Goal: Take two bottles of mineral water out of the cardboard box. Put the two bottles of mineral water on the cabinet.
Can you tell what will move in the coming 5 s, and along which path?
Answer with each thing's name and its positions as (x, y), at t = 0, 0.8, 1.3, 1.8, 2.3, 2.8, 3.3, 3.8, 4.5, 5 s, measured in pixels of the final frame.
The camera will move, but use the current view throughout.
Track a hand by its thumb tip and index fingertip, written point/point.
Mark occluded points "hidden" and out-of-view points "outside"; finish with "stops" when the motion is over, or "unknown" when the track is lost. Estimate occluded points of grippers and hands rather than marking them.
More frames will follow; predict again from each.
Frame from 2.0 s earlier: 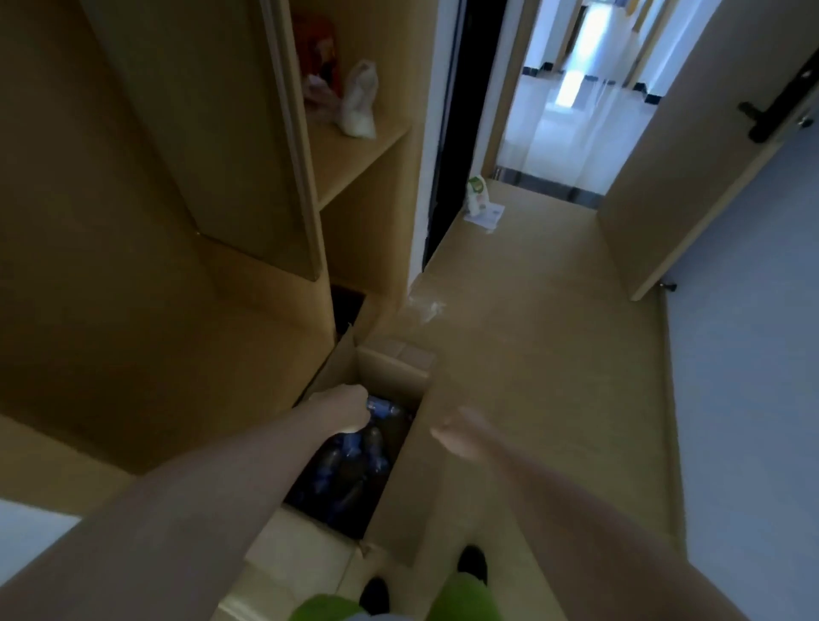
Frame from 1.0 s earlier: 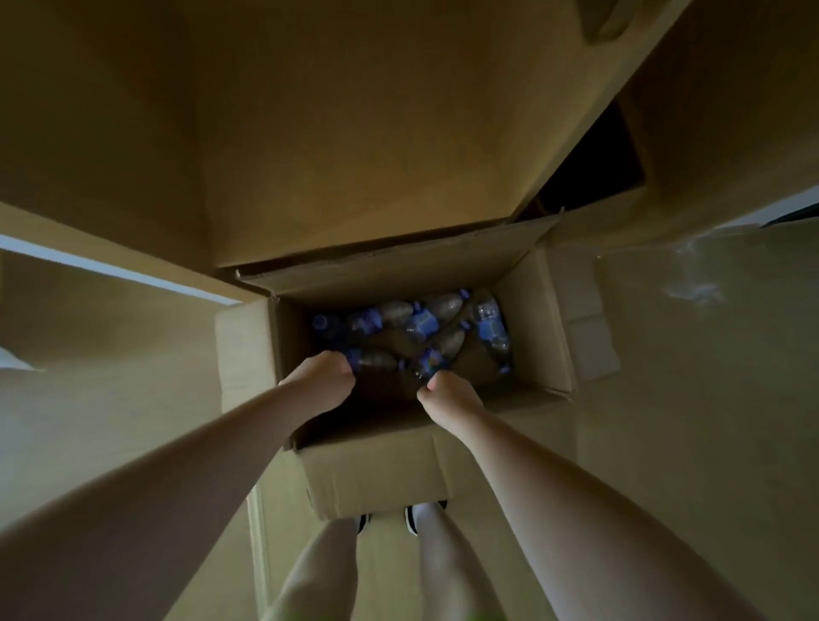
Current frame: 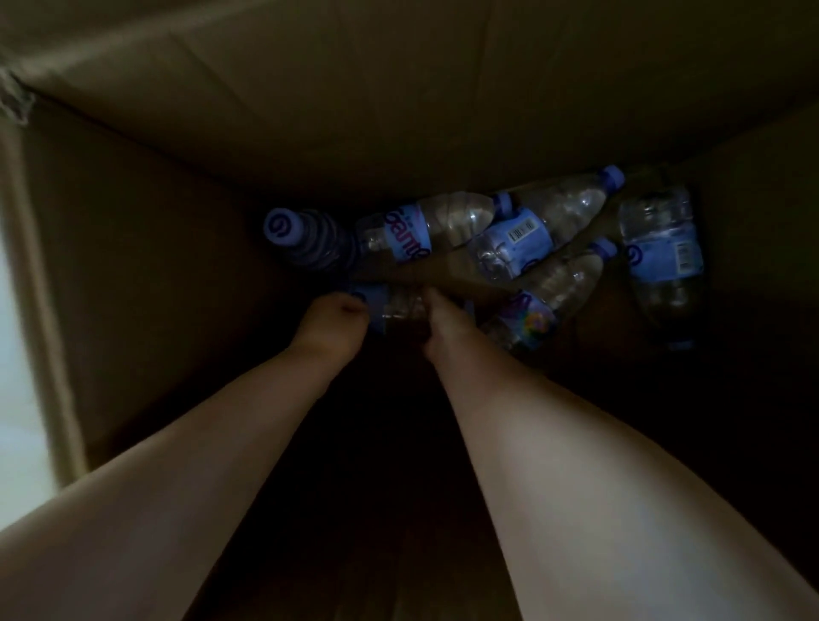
clear water bottle with blue cap: (390, 311) (456, 312) (425, 315) (411, 335) (334, 446) hidden hidden hidden hidden hidden
clear water bottle with blue cap: (548, 300) (548, 300) (540, 300) (539, 315) (610, 346) hidden hidden hidden hidden hidden
left hand: (357, 317)/(374, 313) (501, 336)/(472, 316) (456, 319)/(434, 314) (440, 330)/(430, 327) (372, 433)/(402, 456) unknown
right hand: (418, 289)/(440, 286) (566, 216)/(519, 260) (520, 299)/(524, 306) (520, 286)/(529, 315) (639, 314)/(567, 341) unknown

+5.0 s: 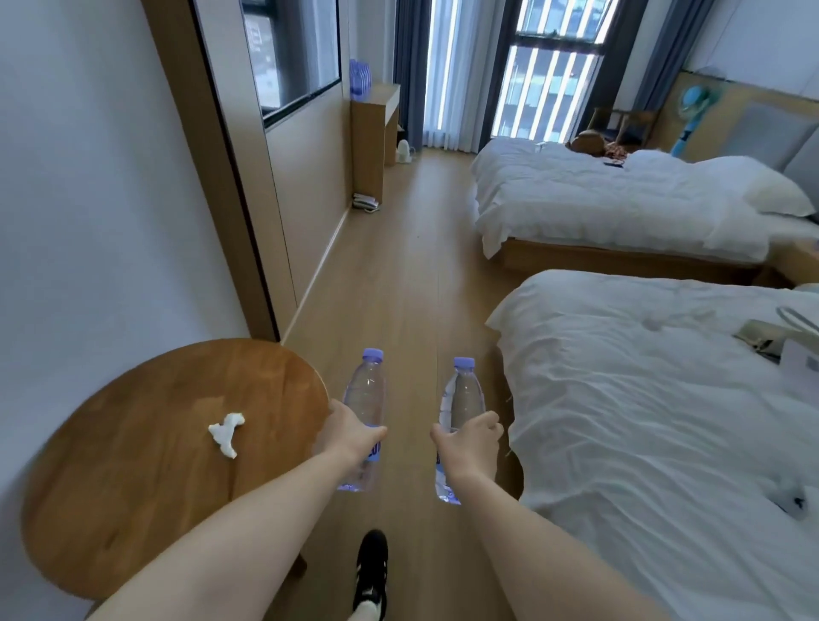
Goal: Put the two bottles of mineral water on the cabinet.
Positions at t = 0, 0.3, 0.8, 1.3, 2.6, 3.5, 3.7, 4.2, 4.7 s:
clear water bottle with blue cap: (361, 420) (377, 314) (398, 242) (418, 185) (425, 119) (415, 104) (413, 95) (395, 88) (384, 84)
clear water bottle with blue cap: (459, 430) (450, 323) (455, 244) (456, 186) (450, 123) (434, 104) (428, 95) (406, 86) (391, 83)
left hand: (384, 424)/(346, 415) (394, 318)/(367, 310) (409, 245)/(390, 240) (427, 187)/(411, 183) (432, 120)/(421, 118) (420, 105)/(412, 104) (417, 95)/(410, 94) (398, 88)/(392, 87) (388, 80)/(380, 84)
right hand: (434, 423)/(475, 416) (431, 315)/(462, 315) (445, 241)/(464, 242) (446, 183)/(461, 186) (445, 120)/(454, 123) (430, 102)/(436, 105) (424, 93)/(430, 95) (404, 86)/(407, 85) (389, 81)/(390, 85)

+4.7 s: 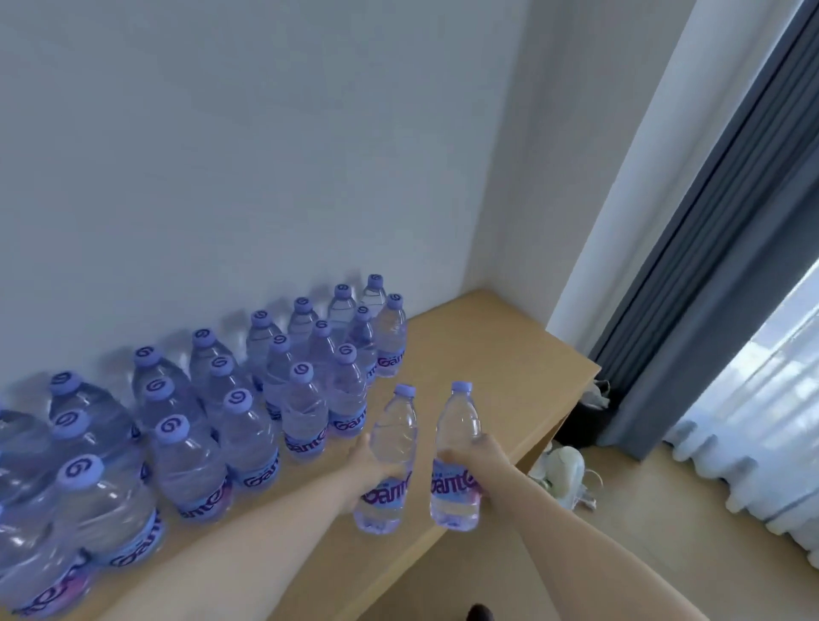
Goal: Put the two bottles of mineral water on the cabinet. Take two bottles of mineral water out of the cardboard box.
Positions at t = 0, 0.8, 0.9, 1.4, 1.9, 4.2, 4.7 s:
clear water bottle with blue cap: (389, 461) (405, 380) (405, 377) (385, 375) (377, 378) hidden hidden
clear water bottle with blue cap: (457, 457) (434, 364) (434, 361) (418, 355) (415, 355) hidden hidden
left hand: (414, 469)/(392, 437) (421, 396)/(404, 375) (419, 392)/(403, 368) (390, 398)/(393, 404) (381, 405)/(381, 412) unknown
right hand: (437, 455)/(456, 453) (439, 374)/(426, 352) (441, 370)/(422, 349) (422, 365)/(412, 345) (422, 366)/(415, 348) unknown

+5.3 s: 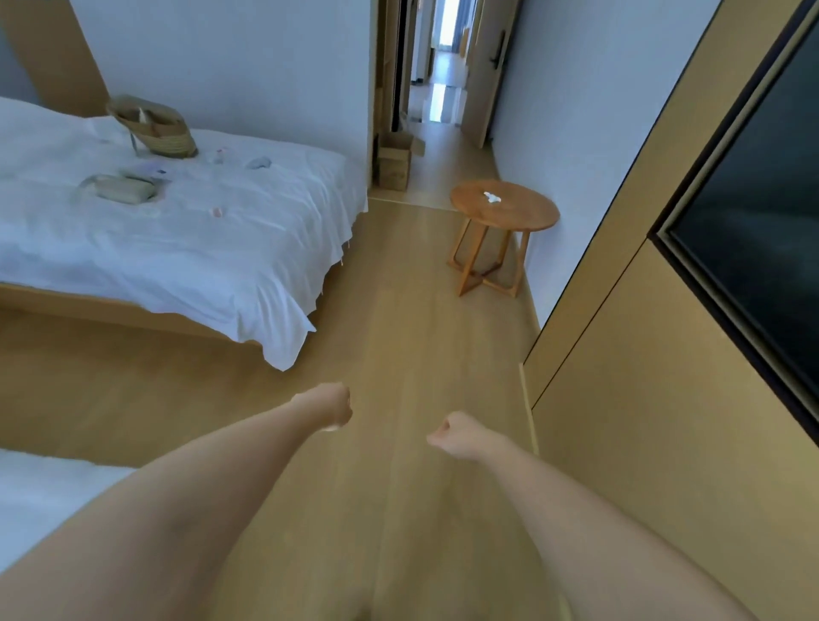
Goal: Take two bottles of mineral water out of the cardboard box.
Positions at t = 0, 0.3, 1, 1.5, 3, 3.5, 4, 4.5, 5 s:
left hand: (337, 404)/(339, 410) (379, 335)/(378, 341) (402, 228)/(393, 232) (396, 167)/(394, 172) unknown
right hand: (428, 435)/(444, 433) (442, 338)/(454, 342) (438, 209)/(445, 221) (429, 160)/(434, 169) (430, 113)/(434, 119) unknown

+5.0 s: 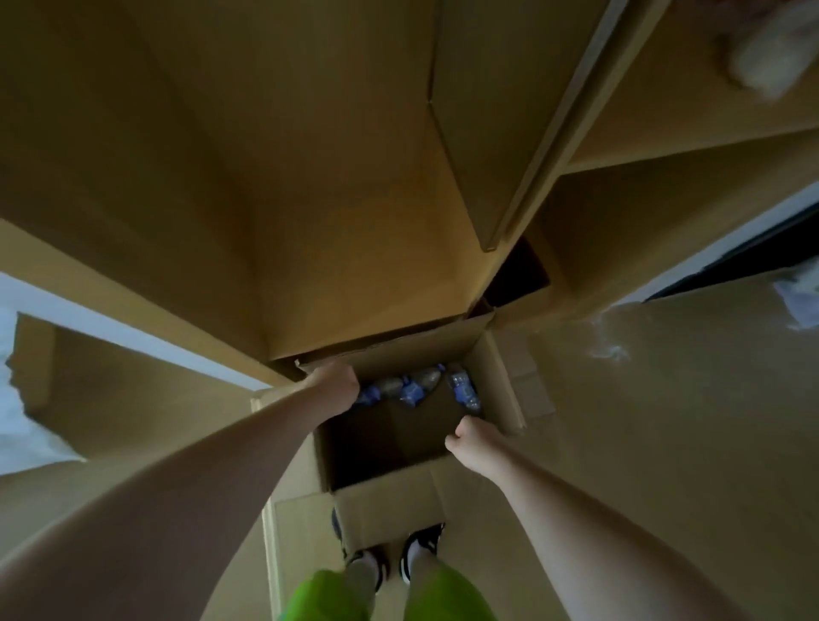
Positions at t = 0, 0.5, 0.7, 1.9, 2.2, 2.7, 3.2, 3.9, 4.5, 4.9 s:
clear water bottle with blue cap: (339, 398) (339, 398) (339, 398) (390, 410) (399, 402) (391, 408) (390, 413) (384, 415) (379, 412) (378, 420)
left hand: (347, 379)/(348, 387) (342, 403)/(342, 399) (342, 407)/(335, 398) (379, 389)/(379, 386) (387, 380)/(396, 392) (388, 385)/(392, 404) (393, 394)/(391, 405) (395, 407)/(389, 405) (391, 407)/(386, 401) (391, 414)/(383, 410)
right hand: (450, 433)/(460, 448) (370, 406)/(374, 390) (368, 411)/(370, 397) (386, 428)/(393, 403) (395, 397)/(390, 402) (395, 395)/(389, 404) (392, 406)/(395, 399) (406, 390)/(414, 395) (403, 385)/(407, 394) (402, 396)/(401, 400)

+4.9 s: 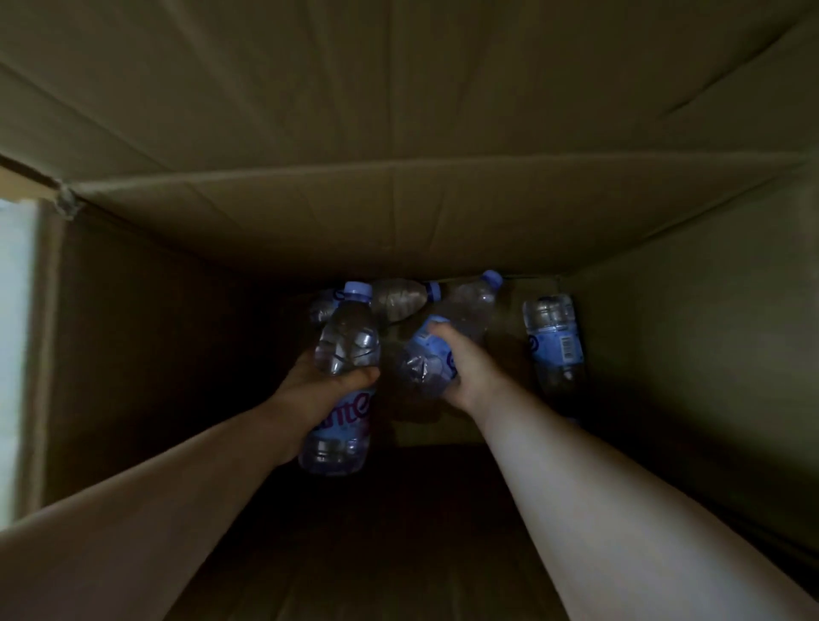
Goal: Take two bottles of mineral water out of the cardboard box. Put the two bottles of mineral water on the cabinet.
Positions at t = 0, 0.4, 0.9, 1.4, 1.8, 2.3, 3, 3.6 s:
clear water bottle with blue cap: (343, 380) (282, 447) hidden hidden hidden hidden hidden hidden
clear water bottle with blue cap: (449, 335) (465, 415) hidden hidden hidden hidden hidden hidden
left hand: (380, 372)/(365, 354) (342, 427)/(313, 412) unknown
right hand: (418, 328)/(414, 334) (420, 439)/(426, 397) unknown

